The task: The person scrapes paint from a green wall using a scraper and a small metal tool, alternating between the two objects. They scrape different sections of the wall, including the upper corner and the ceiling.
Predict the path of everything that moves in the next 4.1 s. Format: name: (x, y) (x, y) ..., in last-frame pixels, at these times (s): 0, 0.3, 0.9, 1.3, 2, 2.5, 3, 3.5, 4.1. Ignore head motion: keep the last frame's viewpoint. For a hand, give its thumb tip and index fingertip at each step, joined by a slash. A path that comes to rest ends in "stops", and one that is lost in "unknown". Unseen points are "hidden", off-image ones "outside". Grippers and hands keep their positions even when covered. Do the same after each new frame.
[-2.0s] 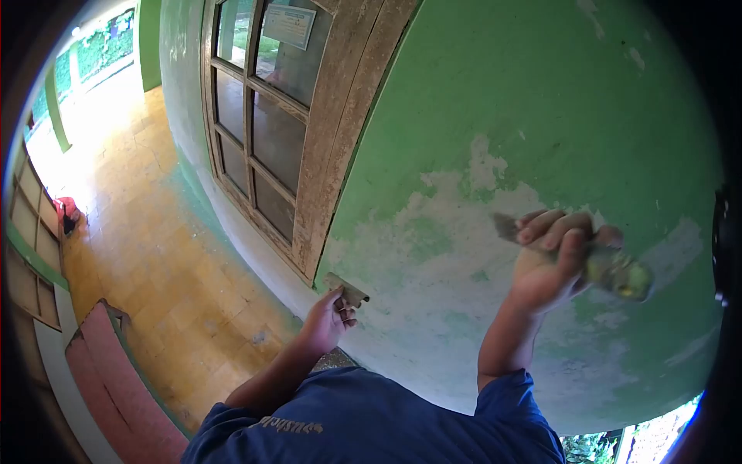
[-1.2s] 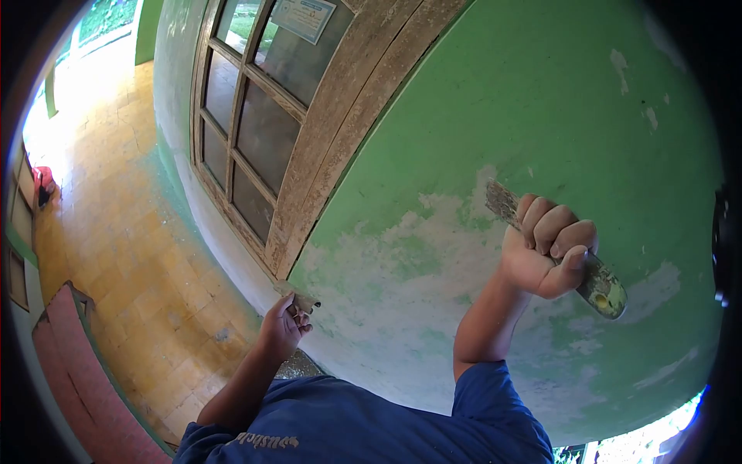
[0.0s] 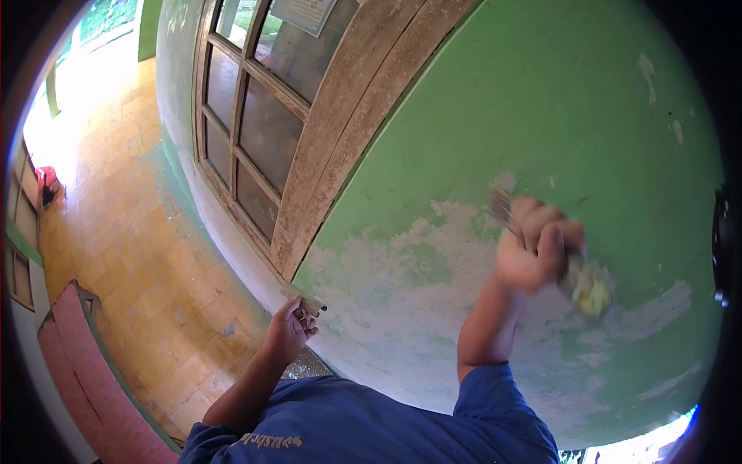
paint scraper with green-black handle: (551, 251) (549, 260) (549, 256) (563, 272) (555, 251) (554, 250) (558, 256) (553, 260) (573, 272)
right hand: (559, 245)/(550, 260) (561, 259)/(549, 271) (554, 232)/(548, 253) (579, 252)/(566, 270) (576, 230)/(557, 251) (568, 227)/(557, 249) (562, 227)/(551, 249) (543, 212)/(539, 240) (579, 254)/(564, 267)

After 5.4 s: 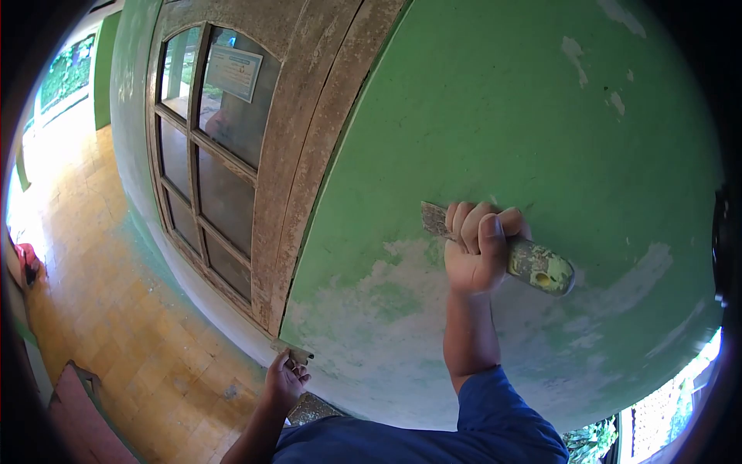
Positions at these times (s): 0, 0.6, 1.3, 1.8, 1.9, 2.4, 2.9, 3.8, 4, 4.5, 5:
paint scraper with green-black handle: (499, 248) (513, 290) (502, 290) (505, 296) (511, 322) (513, 326) (516, 321) (480, 260) (491, 298) (493, 283) (495, 274)
right hand: (493, 220)/(488, 241) (518, 273)/(508, 288) (495, 267)/(492, 281) (502, 275)/(497, 291) (510, 309)/(504, 315) (513, 316)/(506, 322) (521, 307)/(512, 317) (488, 246)/(480, 266) (494, 278)/(482, 291) (492, 251)/(482, 269) (496, 255)/(488, 271)

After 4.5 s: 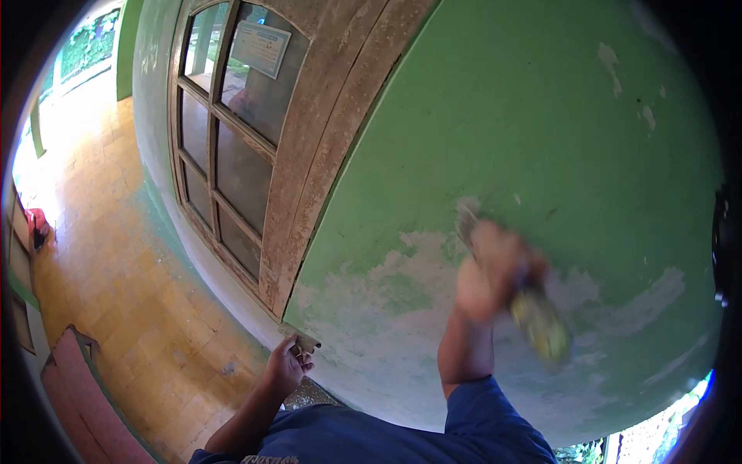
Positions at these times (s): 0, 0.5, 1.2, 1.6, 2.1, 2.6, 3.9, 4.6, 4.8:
paint scraper with green-black handle: (512, 287) (516, 277) (504, 309) (513, 337) (514, 338) (512, 317) (503, 315) (510, 319) (502, 307)
small gray curled metal tool: (300, 339) (305, 341) (308, 352) (302, 355) (306, 360) (309, 366) (306, 351) stops
left hand: (294, 335)/(300, 346) (299, 338)/(306, 348) (302, 348)/(308, 360) (295, 352)/(304, 360) unknown
right hand: (515, 253)/(503, 271) (519, 257)/(508, 273) (488, 279)/(488, 289) (512, 319)/(502, 321) (525, 314)/(511, 324) (497, 273)/(497, 290) (521, 308)/(502, 309) (522, 296)/(506, 302) (512, 295)/(507, 298)

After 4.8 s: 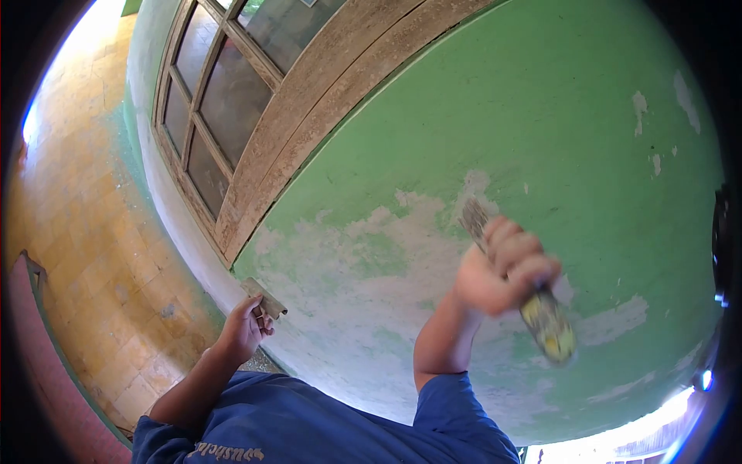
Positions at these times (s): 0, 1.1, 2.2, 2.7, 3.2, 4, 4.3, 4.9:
paint scraper with green-black handle: (517, 281) (519, 287) (515, 257) (514, 247) (502, 258) (349, 369) (421, 411) (415, 438)
small gray curled metal tool: (264, 299) (256, 301) (256, 301) (251, 300) (253, 299) (279, 319) (323, 332) (422, 347)
left hand: (258, 294)/(261, 309) (250, 296)/(253, 309) (249, 297)/(252, 310) (245, 297)/(248, 309) (246, 297)/(248, 309) (284, 314)/(282, 310) (329, 335)/(328, 327) (425, 353)/(423, 342)
right hand: (534, 269)/(519, 275) (549, 270)/(517, 281) (532, 225)/(510, 248) (522, 213)/(506, 234) (498, 220)/(487, 238) (342, 375)/(347, 366) (420, 415)/(429, 410) (418, 439)/(410, 435)

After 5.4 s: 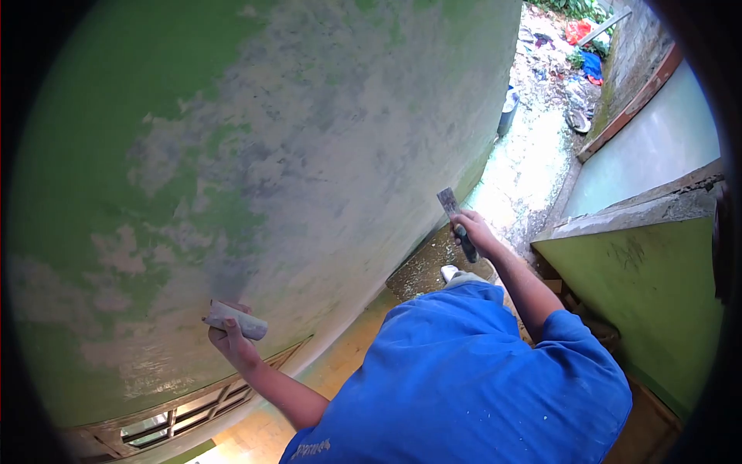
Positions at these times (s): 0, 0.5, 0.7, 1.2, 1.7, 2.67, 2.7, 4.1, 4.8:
paint scraper with green-black handle: (458, 225) (428, 228) (426, 240) (422, 245) (419, 162) hidden hidden hidden hidden
small gray curled metal tool: (236, 321) (234, 314) (235, 315) (232, 332) (217, 351) (218, 360) (216, 360) (212, 364) (209, 366)
left hand: (225, 320)/(234, 312) (225, 308)/(233, 308) (225, 308)/(232, 308) (232, 325)/(237, 331) (215, 342)/(223, 347) (216, 354)/(226, 361) (215, 355)/(226, 362) (211, 354)/(213, 365) (210, 356)/(211, 370)
right hand: (453, 215)/(453, 225) (419, 226)/(424, 230) (417, 237)/(420, 238) (404, 231)/(413, 239) (386, 136)/(400, 153) unknown

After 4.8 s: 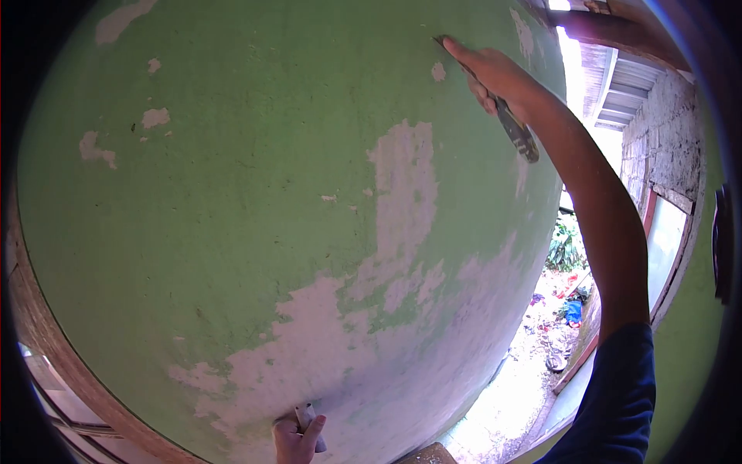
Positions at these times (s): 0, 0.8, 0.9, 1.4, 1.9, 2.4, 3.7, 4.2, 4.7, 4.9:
paint scraper with green-black handle: (492, 97) (494, 131) (496, 130) (509, 132) (520, 126) (512, 121) (502, 94) (488, 64) (492, 50) (515, 66)
right hand: (449, 43)/(486, 83) (449, 86)/(480, 121) (449, 81)/(484, 121) (458, 82)/(493, 120) (468, 76)/(512, 113) (459, 76)/(504, 107) (447, 42)/(489, 72) (434, 12)/(475, 44) outside/(470, 30) (451, 16)/(492, 47)

